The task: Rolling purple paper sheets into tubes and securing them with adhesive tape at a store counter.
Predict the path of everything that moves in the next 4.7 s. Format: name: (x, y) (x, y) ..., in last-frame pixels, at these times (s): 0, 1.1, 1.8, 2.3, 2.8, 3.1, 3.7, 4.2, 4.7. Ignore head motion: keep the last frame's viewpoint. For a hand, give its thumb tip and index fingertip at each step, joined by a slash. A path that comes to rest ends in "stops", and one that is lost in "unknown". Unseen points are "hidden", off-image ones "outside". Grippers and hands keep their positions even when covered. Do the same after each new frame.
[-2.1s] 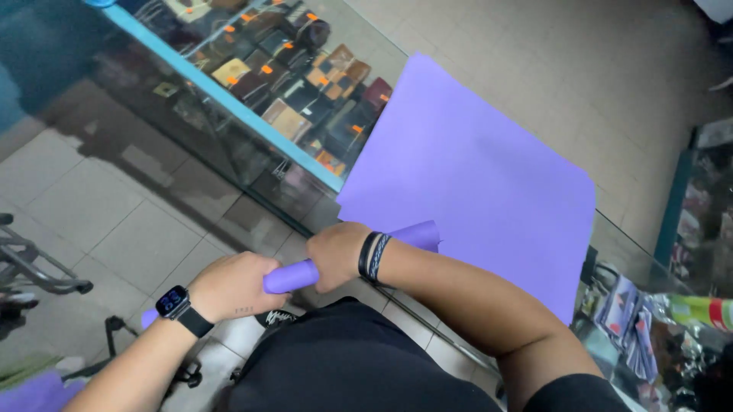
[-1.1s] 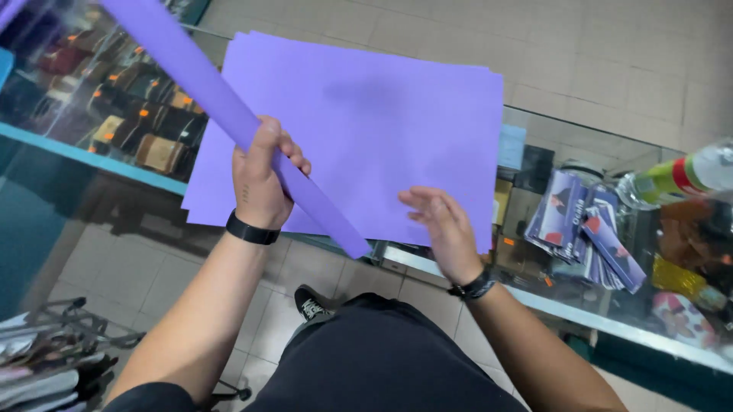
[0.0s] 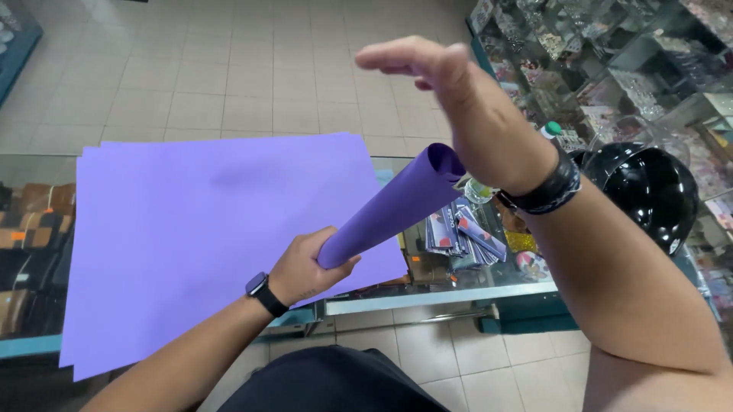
rolled purple paper tube: (364, 229) (353, 224) (307, 295) (285, 320) (203, 358) outside outside outside outside
paper label strip with white back: (481, 237) (481, 237) (477, 228) (437, 232) (232, 351) outside outside outside outside
left hand: (356, 260)/(343, 259) (349, 274)/(337, 262) (322, 307)/(303, 305) (305, 324)/(281, 317) (228, 366)/(206, 340) outside outside outside outside

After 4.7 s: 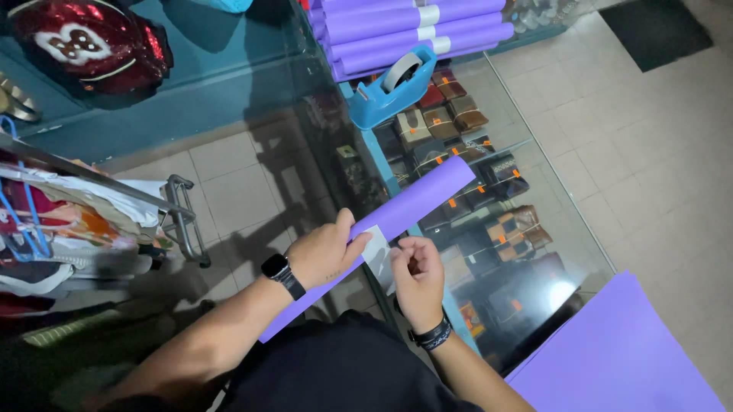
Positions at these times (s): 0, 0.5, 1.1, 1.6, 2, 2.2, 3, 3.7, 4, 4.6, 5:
rolled purple paper tube: (364, 237) (328, 172) (350, 119) (391, 78) (392, 64) (375, 57) (339, 53) (366, 63) (343, 61) (330, 75) (329, 68)
paper label strip with white back: (378, 254) (346, 182) (350, 118) (385, 69) (395, 79) (379, 74) (344, 79) (364, 82) (337, 78) (326, 90) (329, 84)
piece of clear adhesive tape: hidden hidden hidden hidden hidden hidden hidden hidden hidden (376, 111) (361, 121)
left hand: (366, 238)/(350, 235) (334, 176)/(323, 169) (346, 123)/(337, 118) (386, 70)/(366, 21) (385, 49)/(394, 41) (372, 34)/(381, 30) (323, 41)/(338, 38) (350, 64)/(358, 75) (330, 67)/(335, 64) (316, 77)/(323, 77) (316, 66)/(328, 72)
right hand: (394, 252)/(395, 248) (340, 175)/(345, 177) (358, 130)/(350, 129) (390, 86)/(394, 80) (391, 80)/(396, 83) (377, 69)/(384, 74) (338, 64)/(339, 77) (362, 60)/(361, 66) (388, 97)/(393, 103) (384, 107)/(381, 116) (364, 122)/(362, 130)

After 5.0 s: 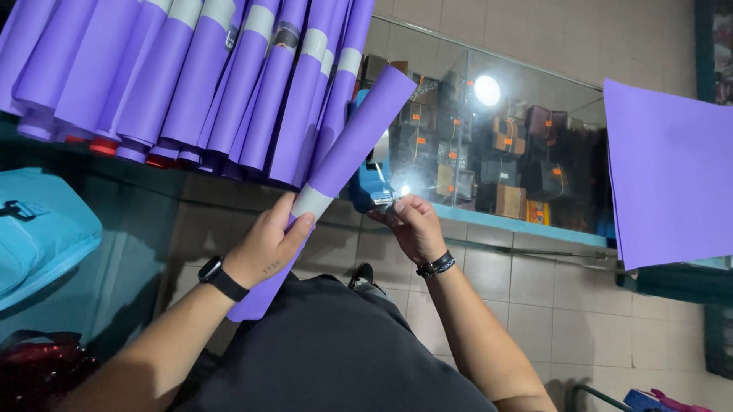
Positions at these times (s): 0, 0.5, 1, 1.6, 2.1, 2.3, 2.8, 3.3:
rolled purple paper tube: (314, 199) (314, 200) (337, 201) (370, 208) (372, 215) (372, 224) (348, 234) (298, 199)
paper label strip with white back: (312, 203) (312, 204) (336, 205) (372, 205) (375, 210) (379, 217) (358, 223) (302, 196)
piece of clear adhesive tape: (387, 204) (383, 203) (395, 244) (391, 219) (388, 215) (380, 219) hidden hidden
left hand: (314, 217)/(308, 199) (314, 217)/(310, 203) (335, 218)/(328, 214) (374, 223)/(363, 218) (372, 221)/(364, 236) (372, 220)/(366, 245) (354, 229)/(347, 250) (306, 216)/(300, 214)
right hand: (392, 202)/(396, 209) (385, 205)/(390, 209) (396, 236)/(397, 235) (393, 218)/(392, 215) (400, 214)/(400, 214) (403, 225)/(379, 219) (370, 236)/(352, 199) (339, 218)/(363, 151)

